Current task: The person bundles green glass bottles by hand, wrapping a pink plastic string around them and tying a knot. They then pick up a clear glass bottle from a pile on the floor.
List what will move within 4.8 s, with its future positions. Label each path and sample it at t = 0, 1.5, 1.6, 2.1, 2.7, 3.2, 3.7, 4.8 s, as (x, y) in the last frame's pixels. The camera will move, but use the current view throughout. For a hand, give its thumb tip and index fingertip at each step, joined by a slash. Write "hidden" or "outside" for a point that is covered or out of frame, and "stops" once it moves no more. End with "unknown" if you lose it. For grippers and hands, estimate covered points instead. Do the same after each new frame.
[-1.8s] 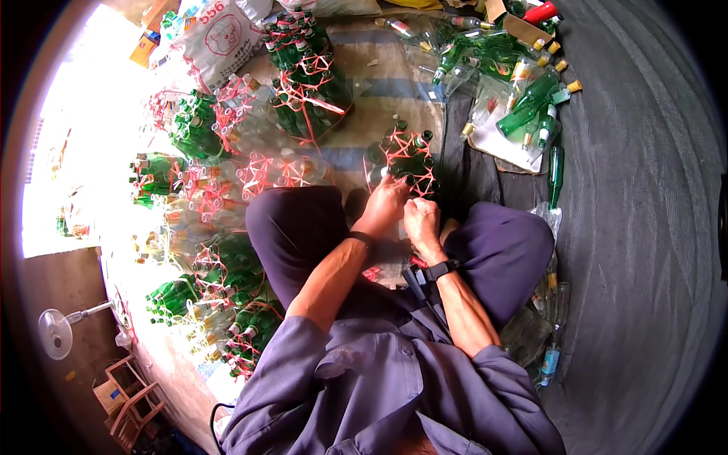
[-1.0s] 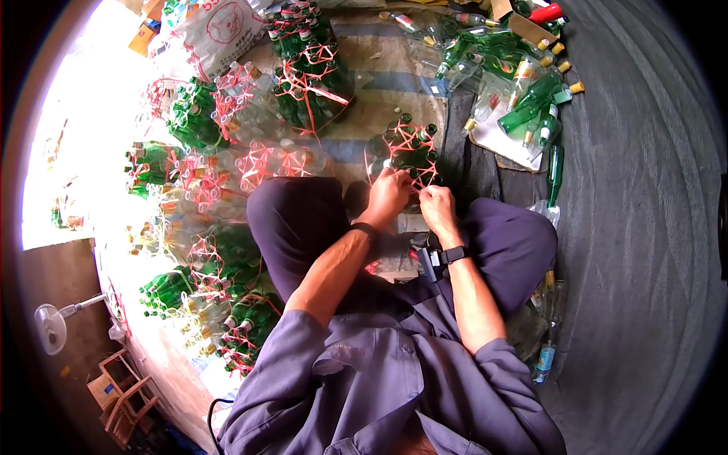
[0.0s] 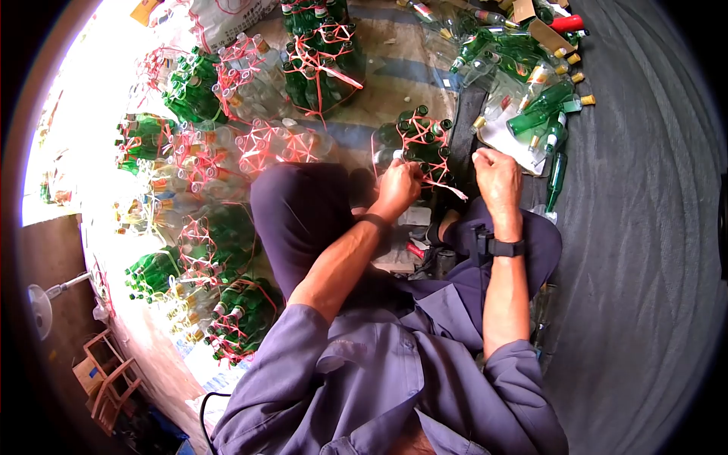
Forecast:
pink plastic string: (428, 166) (423, 146) stops
left hand: (417, 175)/(419, 174) (420, 174)/(419, 175) (420, 174)/(420, 175) (420, 174)/(420, 174) (414, 172)/(411, 160) stops
right hand: (477, 151)/(479, 149) (432, 173)/(432, 176) (429, 173)/(431, 176) (428, 172)/(431, 176) (422, 172)/(426, 181) (420, 173)/(424, 175) (419, 173)/(424, 178) (426, 179)/(428, 180)

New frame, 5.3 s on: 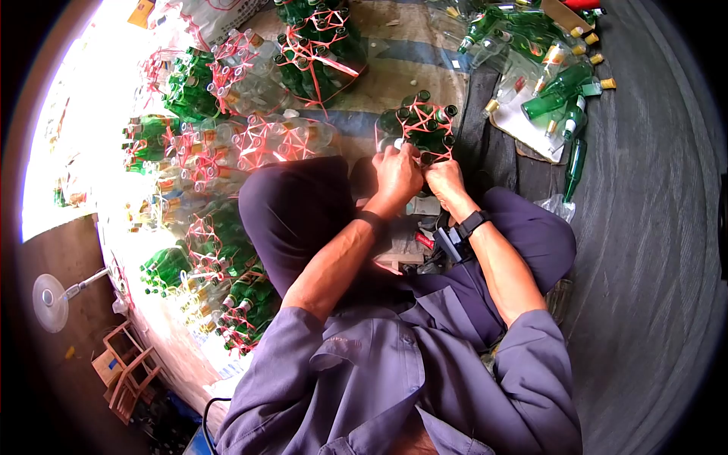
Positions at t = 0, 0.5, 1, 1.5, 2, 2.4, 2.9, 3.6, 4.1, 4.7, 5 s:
pink plastic string: (428, 136) (427, 137) (427, 135) (426, 135) (426, 140) (426, 148) (425, 150) (422, 158) stops
left hand: (416, 161)/(415, 153) (414, 162)/(414, 152) (413, 159)/(413, 151) (413, 160)/(411, 152) (413, 160)/(413, 154) (415, 162)/(414, 157) (413, 157)/(411, 152) (386, 150)/(387, 150) (383, 127)/(385, 127) (389, 156)/(391, 157) (391, 160)/(391, 160)
right hand: (422, 168)/(419, 165) (423, 171)/(422, 175) (422, 167)/(424, 173) (422, 164)/(425, 166) (422, 177)/(424, 176) (420, 190)/(423, 190) (419, 191)/(422, 193) (422, 192)/(427, 196) (431, 171)/(433, 177) (424, 174)/(426, 180) (424, 176)/(428, 176)

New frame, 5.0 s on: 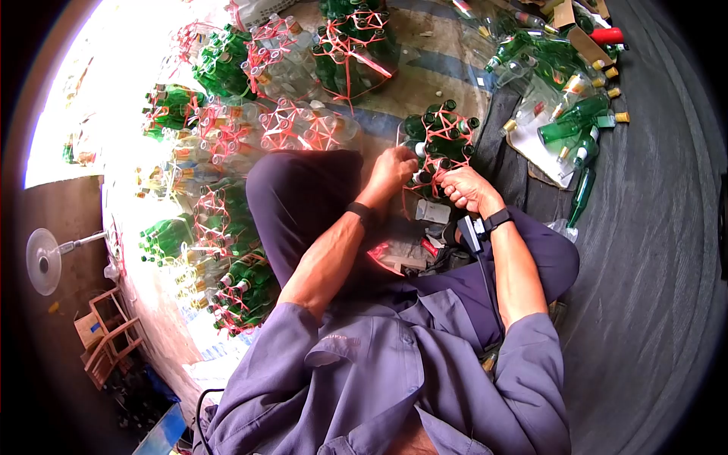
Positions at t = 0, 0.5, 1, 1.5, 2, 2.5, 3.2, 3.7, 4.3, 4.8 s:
left hand: (413, 160)/(412, 161) (413, 165)/(412, 164) (421, 168)/(418, 166) (419, 170)/(417, 168) (416, 173)/(414, 175) (423, 179)/(418, 177) (431, 218)/(434, 203) (430, 210)/(434, 193) (429, 205)/(430, 197) (427, 201)/(426, 198)

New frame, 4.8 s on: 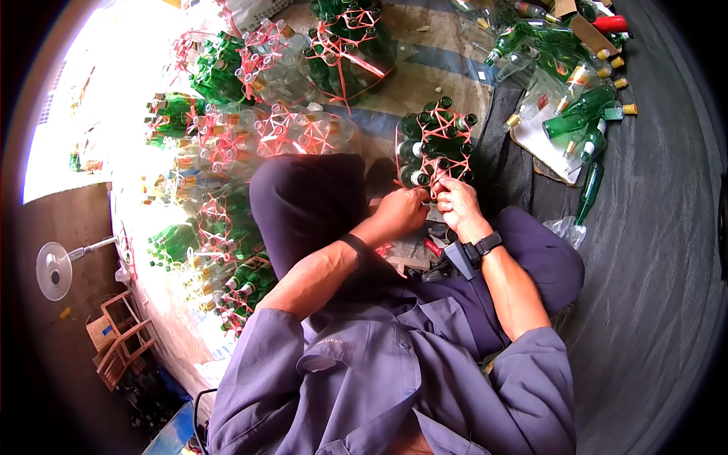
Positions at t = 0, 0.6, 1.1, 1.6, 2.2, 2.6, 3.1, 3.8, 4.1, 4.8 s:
left hand: (423, 204)/(424, 200) (422, 199)/(423, 196) (424, 199)/(424, 196) (425, 190)/(425, 187) (419, 180)/(422, 174) (419, 183)/(425, 169) (420, 181)/(429, 163) (428, 172)/(431, 170) stops

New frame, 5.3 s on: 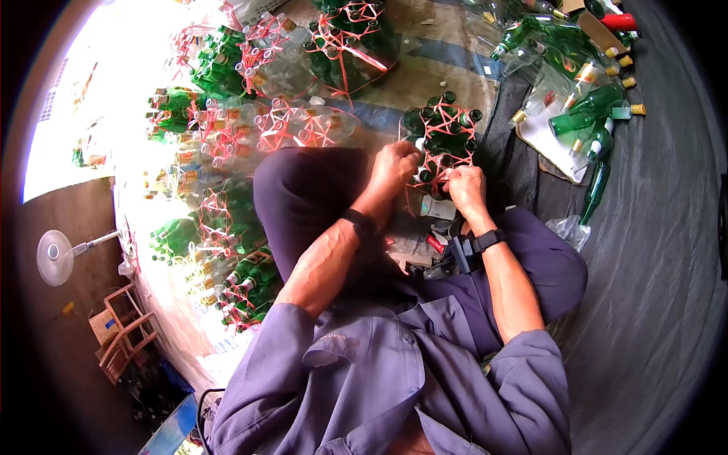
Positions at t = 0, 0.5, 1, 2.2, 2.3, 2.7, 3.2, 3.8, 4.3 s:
pink plastic string: (441, 157) (437, 156) (441, 162) (434, 263) stops
left hand: (415, 152)/(416, 153) (418, 159)/(419, 157) (419, 151)/(422, 146) (319, 199)/(310, 176) (325, 199)/(318, 178) (327, 194)/(328, 179) (326, 292)/(329, 287) (321, 283)/(323, 284) (315, 253)/(315, 252)
right hand: (448, 167)/(447, 178) (445, 156)/(446, 170) (459, 141)/(459, 158) (556, 157)/(548, 160) (538, 165)/(534, 171) (530, 171)/(534, 176) (532, 181)/(538, 186) (524, 183)/(533, 185) (513, 176)/(522, 176)

